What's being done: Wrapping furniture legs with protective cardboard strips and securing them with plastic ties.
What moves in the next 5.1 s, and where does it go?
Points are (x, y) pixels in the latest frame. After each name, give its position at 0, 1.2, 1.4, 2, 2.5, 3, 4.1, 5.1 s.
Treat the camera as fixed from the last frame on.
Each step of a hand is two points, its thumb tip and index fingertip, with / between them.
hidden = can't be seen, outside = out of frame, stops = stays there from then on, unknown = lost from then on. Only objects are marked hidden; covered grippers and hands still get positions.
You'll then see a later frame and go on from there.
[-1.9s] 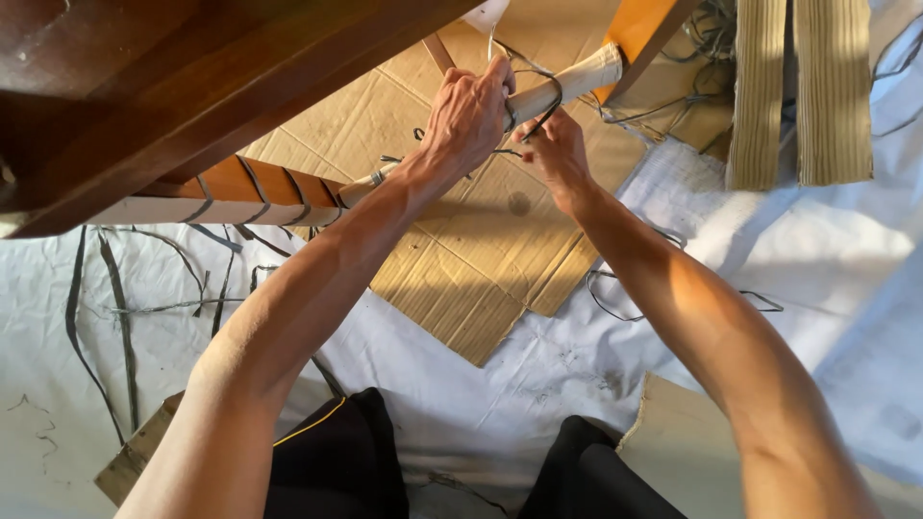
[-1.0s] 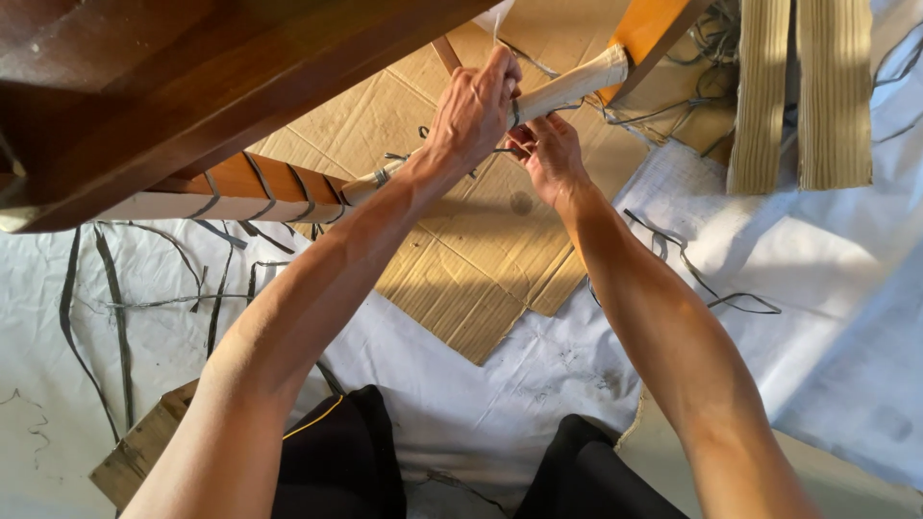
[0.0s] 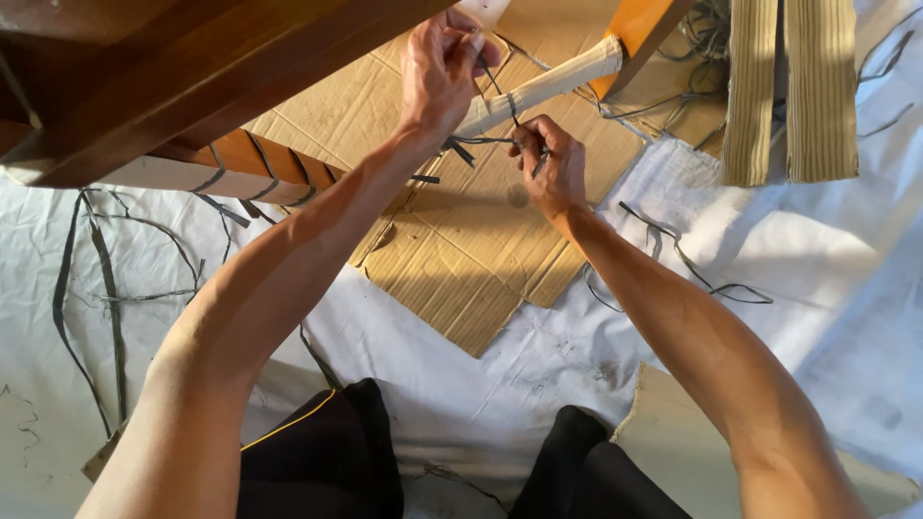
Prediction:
dark plastic tie strip: (511, 107) (526, 79) (534, 81) (524, 101) (523, 88) (513, 101) (518, 90) (516, 84)
left hand: (483, 32)/(481, 32) (517, 66)/(521, 72) (528, 75)/(513, 78) (516, 87)/(512, 90) (527, 62)/(526, 77) (485, 25)/(487, 40) (518, 118)/(512, 126) (520, 86)/(492, 69)
right hand: (517, 129)/(514, 138) (534, 81)/(529, 104) (544, 70)/(535, 93) (531, 106)/(534, 96) (529, 90)/(534, 83) (525, 151)/(532, 140) (519, 71)/(522, 77) (517, 91)/(518, 93)

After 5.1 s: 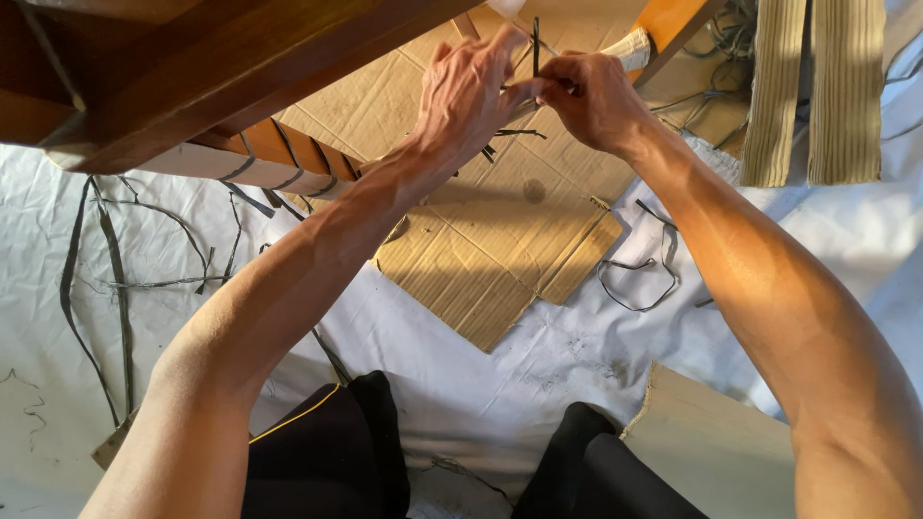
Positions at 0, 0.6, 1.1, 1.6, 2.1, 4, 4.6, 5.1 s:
dark plastic tie strip: (537, 79) (544, 73) (537, 104) (542, 94) (541, 102) (550, 117) stops
dark plastic tie strip: (659, 218) (659, 218) (659, 218) hidden hidden (712, 219) (608, 122) (625, 111)
left hand: (541, 82)/(513, 64) (533, 90)/(538, 61) (535, 92)/(519, 59) (530, 80)/(536, 72) (515, 75)/(509, 73) outside (540, 83)/(542, 75) (576, 75)/(568, 77)
right hand: (537, 87)/(538, 89) (541, 90)/(539, 93) (549, 89)/(550, 76) (547, 85)/(555, 80) (555, 117)/(560, 112) (680, 201)/(695, 207) (588, 119)/(578, 131) (579, 106)/(578, 112)

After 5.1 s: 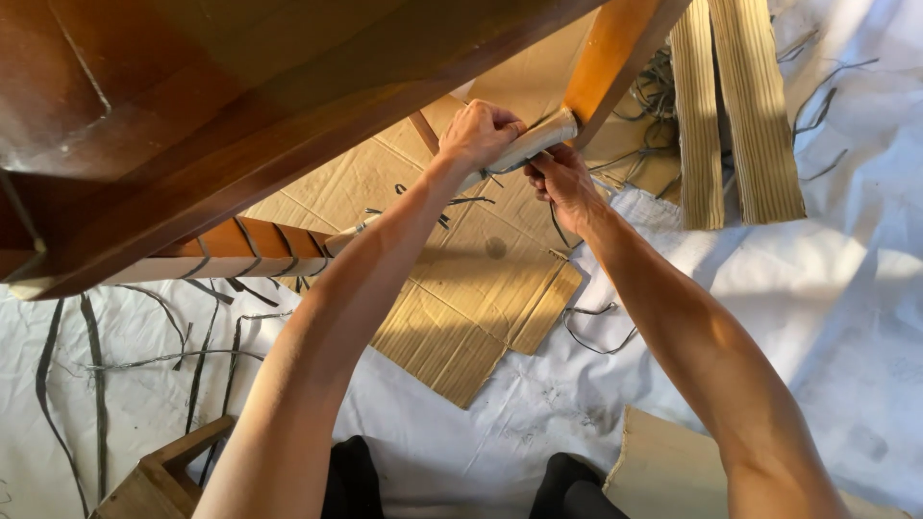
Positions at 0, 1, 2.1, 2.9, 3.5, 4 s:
dark plastic tie strip: (542, 167) (520, 134) (522, 142) (525, 140) (548, 127) (534, 133)
left hand: (521, 124)/(516, 126) (517, 162)/(524, 151) (503, 96)/(497, 106) (498, 81)/(497, 88) (544, 130)/(537, 123) (532, 80)/(539, 84)
right hand: (528, 151)/(528, 156) (517, 89)/(525, 107) (537, 183)/(529, 187) (549, 124)/(555, 131) (536, 116)/(541, 123) (538, 121)/(535, 132)

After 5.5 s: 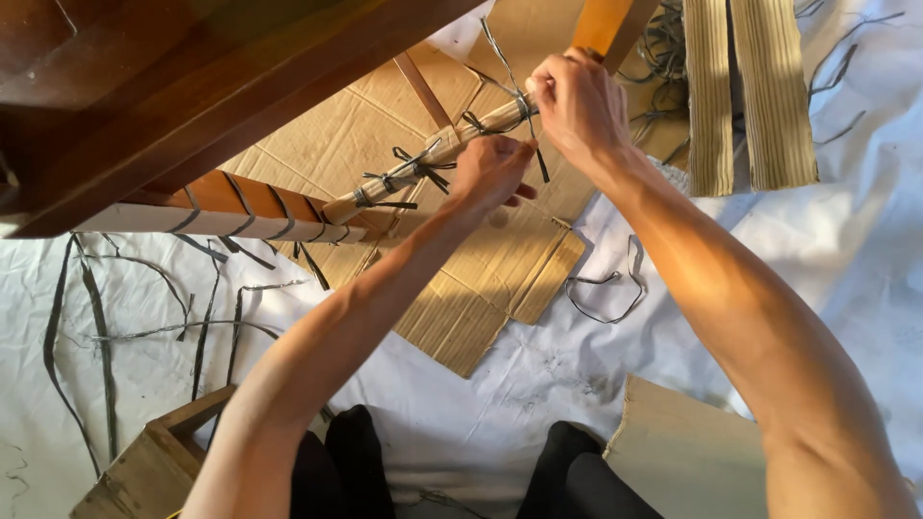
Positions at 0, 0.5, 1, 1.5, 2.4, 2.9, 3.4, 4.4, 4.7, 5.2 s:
dark plastic tie strip: (522, 104) (525, 108) (528, 104) (529, 98) (541, 105) (538, 103) (534, 104) (540, 116) stops
left hand: (534, 139)/(525, 154) (540, 136)/(541, 143) (520, 84)/(512, 95) (509, 67)/(518, 70) (535, 101)/(530, 92) (533, 102)/(528, 94) (520, 89)/(532, 74) (498, 121)/(497, 88) (396, 317)/(420, 297) (333, 352)/(340, 333)
right hand: (534, 75)/(539, 79) (527, 81)/(533, 80) (525, 83)/(528, 90) (533, 87)/(536, 101) (546, 90)/(553, 89) (542, 99)/(553, 93) (541, 90)/(541, 81) (618, 163)/(627, 159) (712, 198)/(719, 200) (587, 312)/(609, 299)

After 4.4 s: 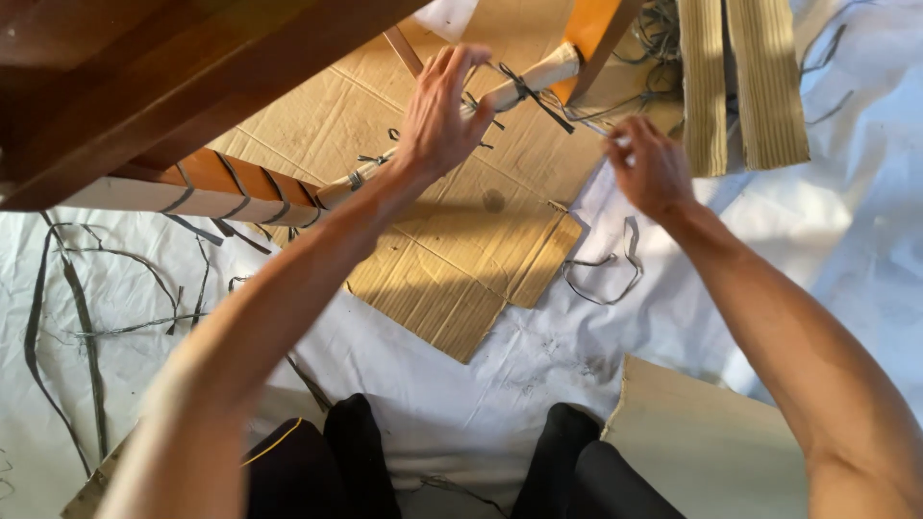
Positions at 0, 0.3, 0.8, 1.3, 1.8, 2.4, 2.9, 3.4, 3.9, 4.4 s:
thin gray plastic tie strip: (607, 301) (607, 301) (607, 301) (585, 254) (602, 166) (557, 119) (549, 74) (558, 62) (554, 81) (552, 84)
left hand: (487, 99)/(484, 64) (388, 299)/(412, 279) (326, 338)/(333, 319) (293, 331)/(297, 314) (373, 289)/(373, 281) (540, 44)/(509, 69) (552, 34)/(545, 38) (558, 87)/(567, 75) (546, 38)/(538, 50) (543, 39)/(534, 65)
right hand: (606, 142)/(615, 138) (700, 176)/(706, 178) (578, 292)/(599, 279) (586, 256)/(594, 255) (596, 137)/(598, 143) (557, 95)/(553, 99) (574, 106)/(567, 124) (571, 6)/(560, 23) (575, 113)/(568, 121) (550, 106)/(538, 117)

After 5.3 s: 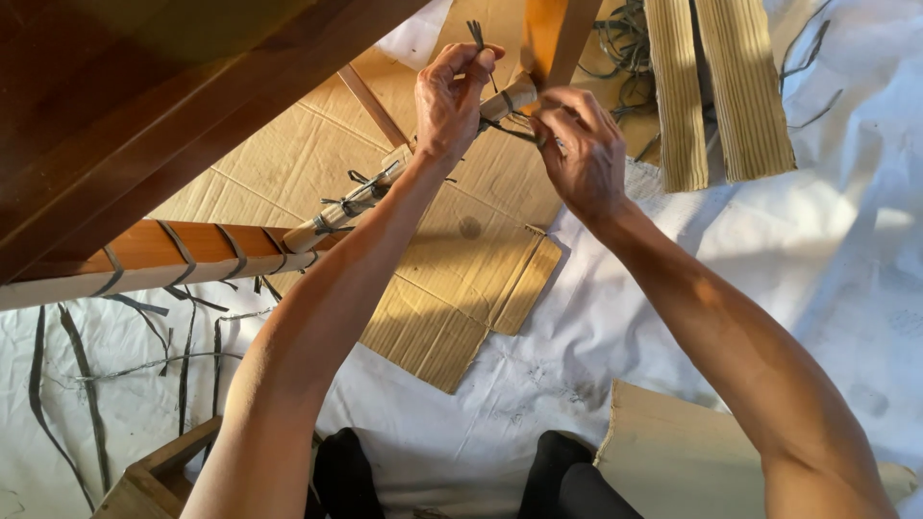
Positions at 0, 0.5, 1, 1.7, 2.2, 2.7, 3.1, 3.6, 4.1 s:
left hand: (487, 53)/(497, 55) (515, 102)/(513, 92) (498, 78)/(503, 87) (501, 61)/(501, 72) (478, 52)/(479, 63) (505, 83)/(507, 87) (513, 86)/(507, 73) (506, 102)/(503, 85) (482, 81)/(491, 67)
right hand: (533, 121)/(538, 118) (516, 88)/(510, 89) (507, 104)/(504, 99) (519, 108)/(522, 106) (537, 112)/(542, 114) (511, 83)/(509, 85) (518, 91)/(513, 92) (515, 83)/(513, 88) (512, 89)/(508, 100)

